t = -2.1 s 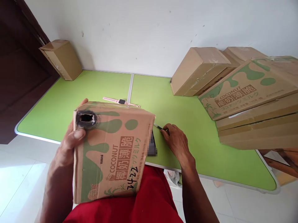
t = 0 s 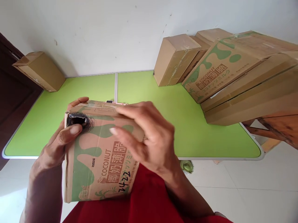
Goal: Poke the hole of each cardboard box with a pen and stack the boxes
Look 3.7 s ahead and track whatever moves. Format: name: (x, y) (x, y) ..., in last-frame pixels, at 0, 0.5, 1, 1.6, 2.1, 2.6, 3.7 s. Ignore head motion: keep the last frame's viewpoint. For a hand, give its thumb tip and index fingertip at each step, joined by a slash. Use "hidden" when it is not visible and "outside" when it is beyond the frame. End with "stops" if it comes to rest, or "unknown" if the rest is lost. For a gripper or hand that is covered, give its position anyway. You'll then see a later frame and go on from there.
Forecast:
coconut-print cardboard box marked 2422: (101, 152) (97, 153) (99, 153) (103, 156) (102, 159) (99, 161) (100, 158)
black and clear pen: hidden (150, 115) (150, 114) (204, 99) (144, 132) (128, 145) (155, 122)
left hand: (84, 120)/(88, 101) (74, 119)/(79, 100) (72, 121)/(80, 102) (82, 137)/(80, 103) (96, 138)/(87, 101) (99, 140)/(87, 101) (88, 134)/(81, 104)
right hand: (113, 123)/(112, 115) (156, 120)/(156, 115) (157, 118)/(158, 116) (181, 100)/(186, 99) (118, 127)/(108, 121) (108, 139)/(96, 134) (118, 113)/(111, 112)

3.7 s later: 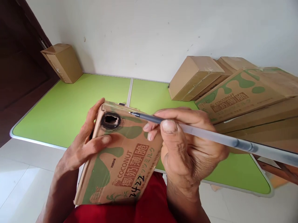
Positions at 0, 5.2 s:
right hand: (162, 119)/(158, 118) (181, 126)/(139, 124)

